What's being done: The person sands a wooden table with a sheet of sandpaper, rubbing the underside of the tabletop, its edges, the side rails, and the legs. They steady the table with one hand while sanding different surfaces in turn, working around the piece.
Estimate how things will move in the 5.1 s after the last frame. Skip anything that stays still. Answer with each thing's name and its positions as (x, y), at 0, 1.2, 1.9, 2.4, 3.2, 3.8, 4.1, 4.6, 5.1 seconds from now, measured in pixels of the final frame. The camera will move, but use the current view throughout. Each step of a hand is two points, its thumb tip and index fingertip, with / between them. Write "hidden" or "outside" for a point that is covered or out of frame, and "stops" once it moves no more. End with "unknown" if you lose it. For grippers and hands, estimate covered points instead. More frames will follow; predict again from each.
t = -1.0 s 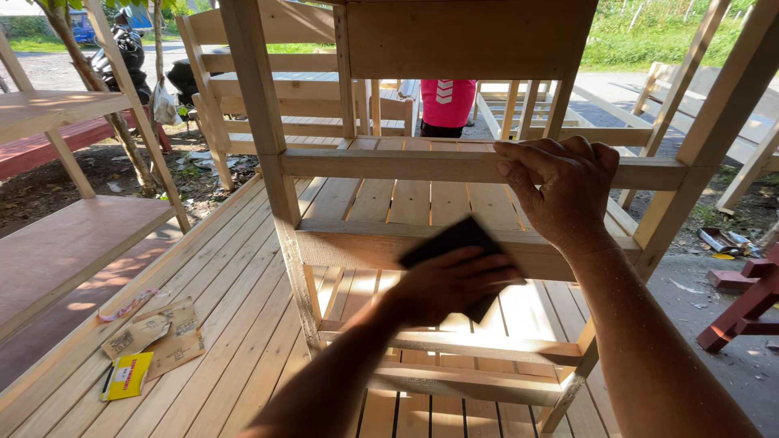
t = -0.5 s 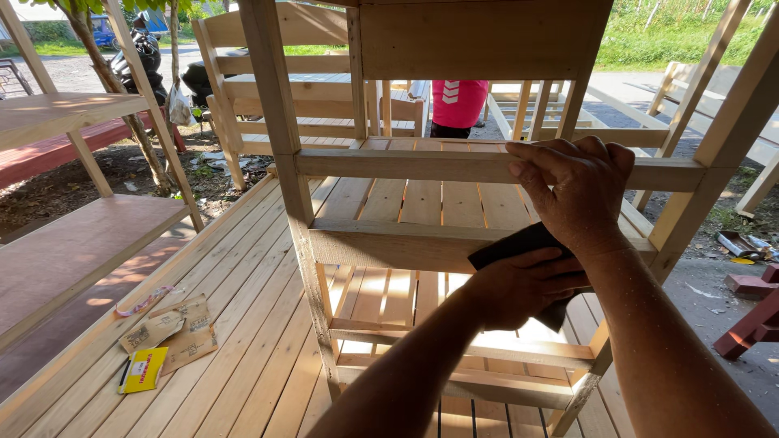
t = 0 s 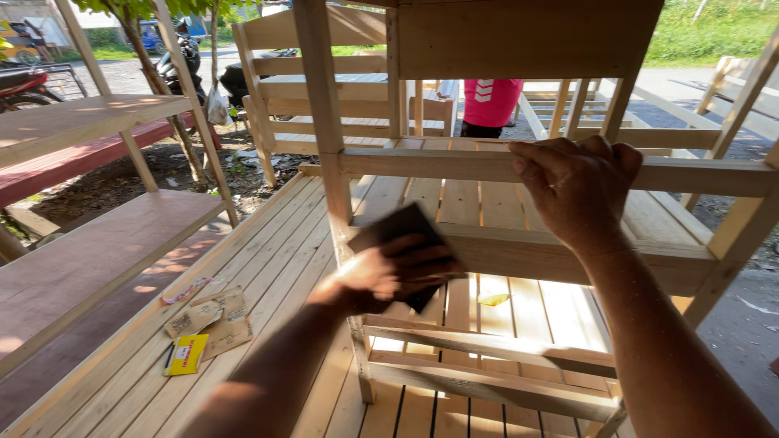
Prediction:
dark sandpaper sheet: (404, 253) (345, 270) (343, 273) (351, 298) (360, 344) (359, 350) (349, 283) (343, 266) (355, 256)
left hand: (417, 297)/(453, 275) (375, 279)/(359, 247) (373, 280)/(348, 251) (381, 293)/(355, 276) (375, 327)/(352, 313) (375, 337)/(352, 323) (380, 291)/(357, 273) (367, 270)/(338, 260) (365, 258)/(340, 244)
right hand: (518, 161)/(519, 152) (451, 161)/(455, 152) (445, 184)/(455, 147) (420, 258)/(410, 219) (412, 250)/(409, 220) (410, 250)/(411, 222) (411, 256)/(410, 223) stops

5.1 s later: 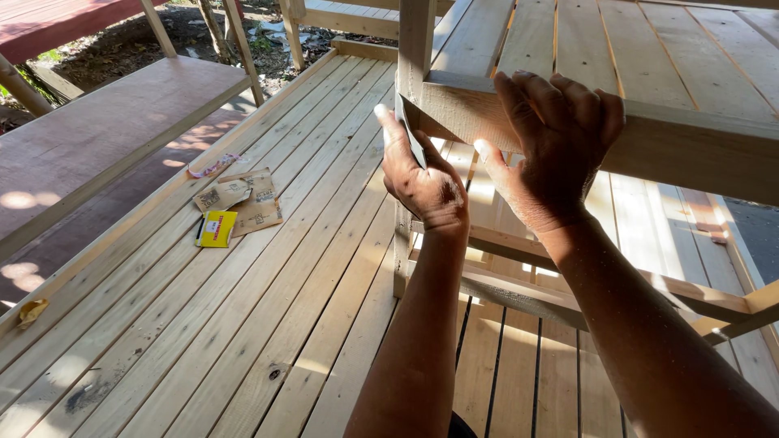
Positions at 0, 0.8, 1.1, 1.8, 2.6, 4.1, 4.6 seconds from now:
dark sandpaper sheet: (411, 136) (400, 249) (407, 221) (385, 258) (402, 261) (391, 255) (390, 272)
left hand: (424, 140)/(395, 119) (413, 237)/(392, 223) (425, 222)/(397, 208) (391, 251)/(406, 253) (410, 252)/(417, 256) (395, 253)/(403, 253) (385, 261)/(395, 263)
right hand: (486, 145)/(502, 88) (488, 146)/(501, 89) (493, 149)/(505, 96) (492, 153)/(504, 96) (490, 150)/(503, 94) (493, 149)/(507, 101) (496, 141)/(508, 103)

